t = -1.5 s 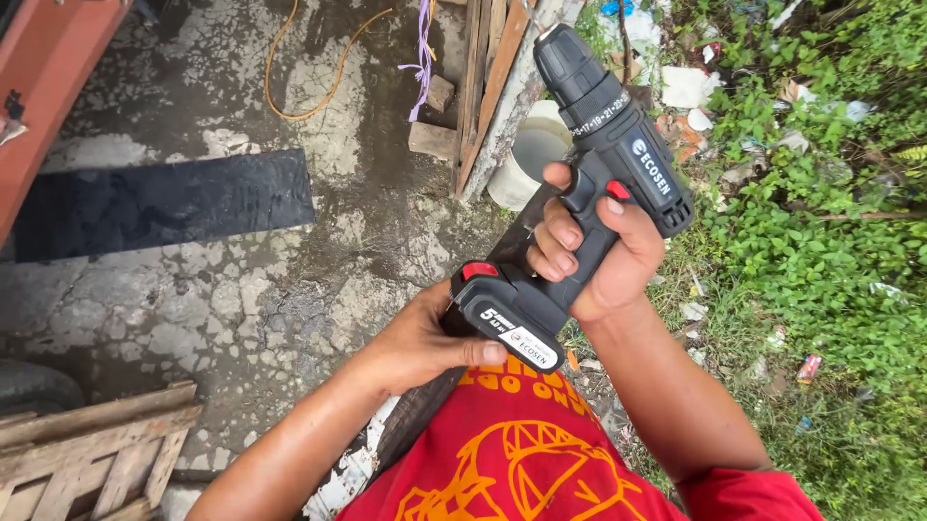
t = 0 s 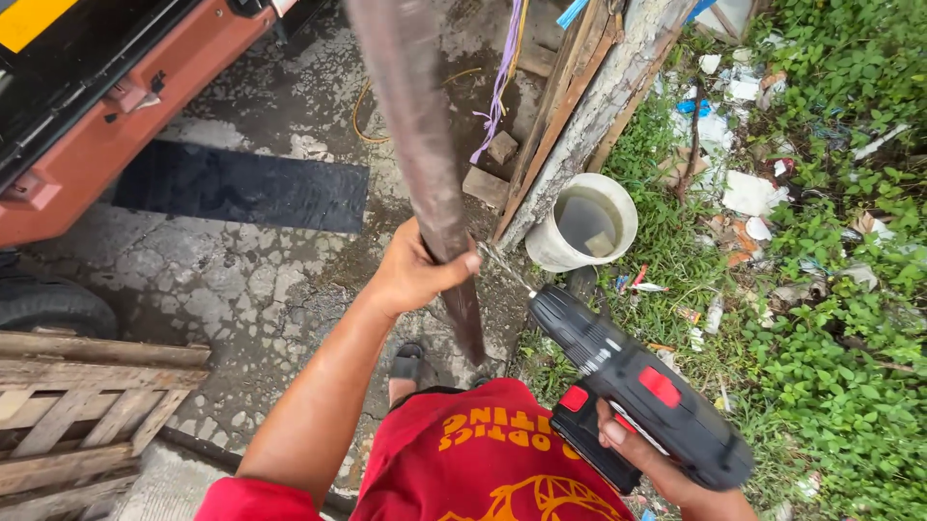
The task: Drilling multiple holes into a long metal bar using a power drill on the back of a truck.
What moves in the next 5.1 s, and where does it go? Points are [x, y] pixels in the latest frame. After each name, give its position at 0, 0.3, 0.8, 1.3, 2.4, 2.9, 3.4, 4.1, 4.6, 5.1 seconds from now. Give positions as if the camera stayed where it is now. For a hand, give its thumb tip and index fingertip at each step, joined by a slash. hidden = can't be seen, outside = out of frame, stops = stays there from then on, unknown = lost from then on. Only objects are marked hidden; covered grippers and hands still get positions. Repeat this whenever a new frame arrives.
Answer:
black and red cordless drill: [637, 394] [592, 374] [594, 361] [590, 355] [612, 357] hidden hidden [610, 255] [504, 197] [417, 84]
long dark brown bar with white paint patches: [432, 188] [424, 183] [440, 184] [447, 187] [432, 179] hidden hidden [295, 79] [149, 82] outside
left hand: [475, 267]/[467, 250] [473, 254]/[451, 216] [474, 251]/[453, 203] [472, 254]/[451, 212] [466, 234]/[433, 208] [458, 240]/[467, 220] [418, 247]/[427, 216] [363, 196]/[323, 141] [256, 180]/[212, 149] [101, 94]/[56, 93]
right hand: [605, 425]/[608, 409] [576, 411]/[580, 386] [577, 401]/[578, 372] [577, 395]/[575, 365] [592, 390]/[593, 366] [445, 261]/[473, 161] [536, 311]/[588, 157] [583, 283]/[583, 276] [477, 229]/[481, 192] [404, 120]/[393, 94]

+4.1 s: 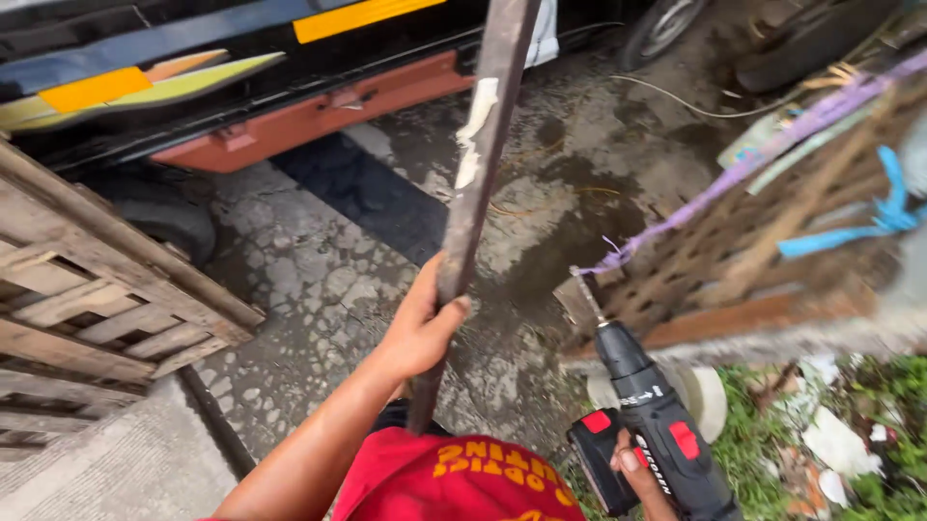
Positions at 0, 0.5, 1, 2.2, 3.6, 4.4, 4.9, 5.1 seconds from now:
black and red cordless drill: [656, 431] [578, 342] [535, 223] [476, 140] [449, 173] [446, 175] stops
long dark brown bar with white paint patches: [469, 210] [367, 183] [239, 117] [348, 28] [431, 69] stops
left hand: [464, 299]/[451, 244] [381, 251]/[357, 214] [307, 154]/[276, 142] [375, 64]/[364, 49] [433, 100]/[434, 80] stops
right hand: [623, 448]/[624, 440] [545, 360]/[556, 327] [513, 245]/[511, 222] [450, 154]/[452, 151] [420, 186]/[427, 182] [417, 188]/[423, 188] [416, 191]/[424, 190] [415, 188]/[427, 182]

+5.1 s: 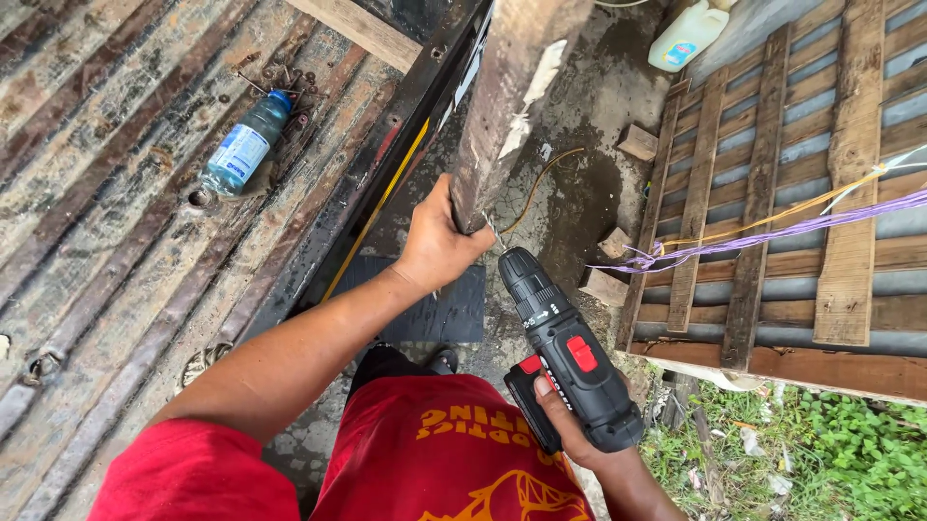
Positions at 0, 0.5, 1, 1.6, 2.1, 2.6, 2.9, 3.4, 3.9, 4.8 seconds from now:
black and red cordless drill: [571, 357] [564, 341] [570, 343] [569, 350] [572, 339] [580, 318] [578, 331] [550, 333] [556, 302] [555, 320]
long dark brown bar with white paint patches: [479, 174] [489, 172] [506, 177] [506, 179] [497, 184] [510, 175] [505, 196] [442, 222] [434, 231] [435, 237]
left hand: [492, 224]/[476, 190] [494, 226]/[475, 191] [496, 234]/[476, 192] [497, 234]/[478, 196] [498, 239]/[478, 209] [503, 253]/[484, 221] [500, 232]/[486, 201] [499, 186]/[484, 158] [471, 163]/[452, 139] [480, 169]/[463, 159]
right hand: [541, 383]/[548, 363] [535, 370]/[541, 350] [538, 368]/[541, 345] [538, 381]/[538, 358] [542, 370]/[558, 337] [562, 353]/[564, 340] [564, 366]/[565, 353] [537, 376]/[542, 354] [561, 323]/[525, 326] [544, 359]/[540, 319]

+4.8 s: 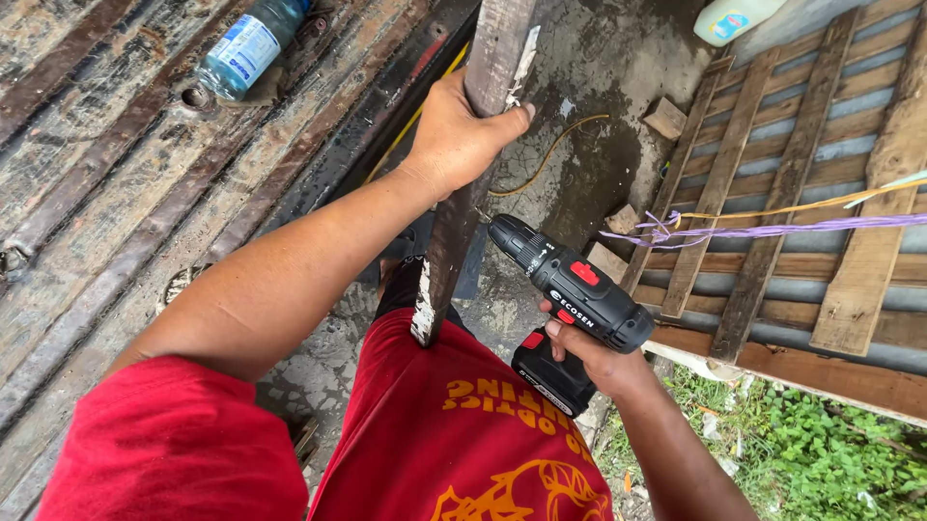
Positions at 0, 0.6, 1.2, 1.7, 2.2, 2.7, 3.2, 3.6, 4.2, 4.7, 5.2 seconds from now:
black and red cordless drill: [572, 289] [568, 288] [561, 287] [558, 283] [547, 272] [537, 279] [532, 287] [526, 287] [530, 280] [547, 279] [555, 278]
long dark brown bar with white paint patches: [466, 181] [467, 182] [460, 177] [465, 170] [497, 136] [476, 139] [480, 134] [470, 138] [474, 141] [453, 165] [453, 173]
left hand: [531, 112]/[512, 99] [527, 116]/[512, 102] [523, 111]/[511, 86] [521, 112]/[511, 77] [517, 101]/[494, 51] [513, 88]/[493, 65] [540, 103]/[484, 10] [510, 50]/outside [503, 61]/[480, 54] [508, 84]/[476, 46] [501, 91]/[469, 54]
right hand: [554, 327]/[557, 287] [553, 319]/[551, 310] [541, 322]/[542, 287] [537, 322]/[536, 302] [526, 314]/[531, 294] [520, 322]/[528, 312] [517, 329]/[526, 322] [511, 330]/[523, 322] [516, 325]/[525, 313] [525, 325]/[522, 289] [538, 321]/[538, 309]

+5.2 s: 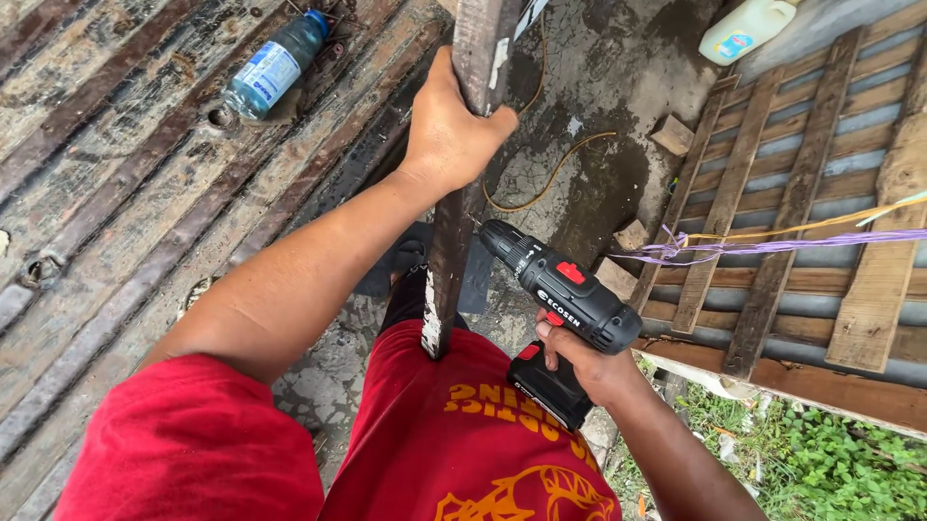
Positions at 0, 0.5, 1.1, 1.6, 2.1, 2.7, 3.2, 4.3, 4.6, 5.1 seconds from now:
black and red cordless drill: [559, 289] [567, 289] [563, 289] [563, 287] [575, 270] [566, 290] [566, 325] stops
left hand: [508, 108]/[478, 74] [509, 108]/[478, 73] [509, 105]/[472, 48] [504, 99]/[470, 68] [512, 104]/[471, 64] [522, 114]/[489, 78] [532, 145]/[502, 100] stops
right hand: [542, 332]/[542, 320] [551, 321]/[548, 307] [553, 327]/[548, 312] [555, 331]/[545, 303] [574, 303]/[545, 281] [556, 323]/[553, 297] [551, 355]/[548, 344] stops

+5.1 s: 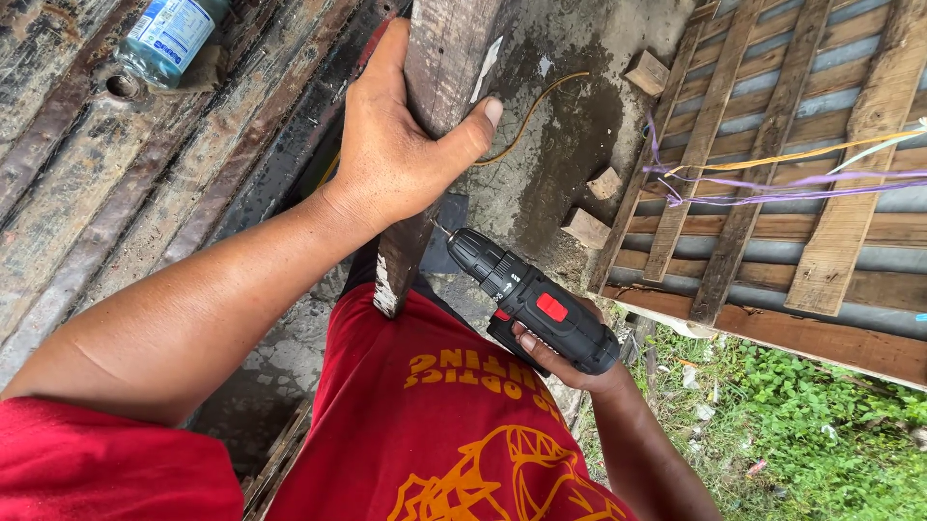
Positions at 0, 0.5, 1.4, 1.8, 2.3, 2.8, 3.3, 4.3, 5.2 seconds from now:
black and red cordless drill: [537, 307] [538, 305] [557, 240] [555, 233] [556, 234] [557, 247] [560, 253] [437, 220] [437, 270]
long dark brown bar with white paint patches: [424, 164] [424, 165] [431, 158] [427, 154] [430, 153] [429, 155] [436, 156] [240, 154] [195, 174]
left hand: [490, 110]/[452, 53] [488, 108]/[450, 42] [493, 109]/[453, 25] [485, 100]/[440, 21] [489, 106]/[444, 23] [492, 104]/[455, 31] [492, 100]/[461, 43] [102, 46]/[149, 52] [347, 296]/[402, 219]
right hand: [524, 337]/[520, 318] [522, 337]/[519, 325] [559, 273]/[525, 249] [559, 265]/[527, 243] [560, 269]/[528, 247] [553, 284]/[530, 253] [546, 290]/[530, 260] [439, 277]/[430, 255] [455, 315]/[453, 303]

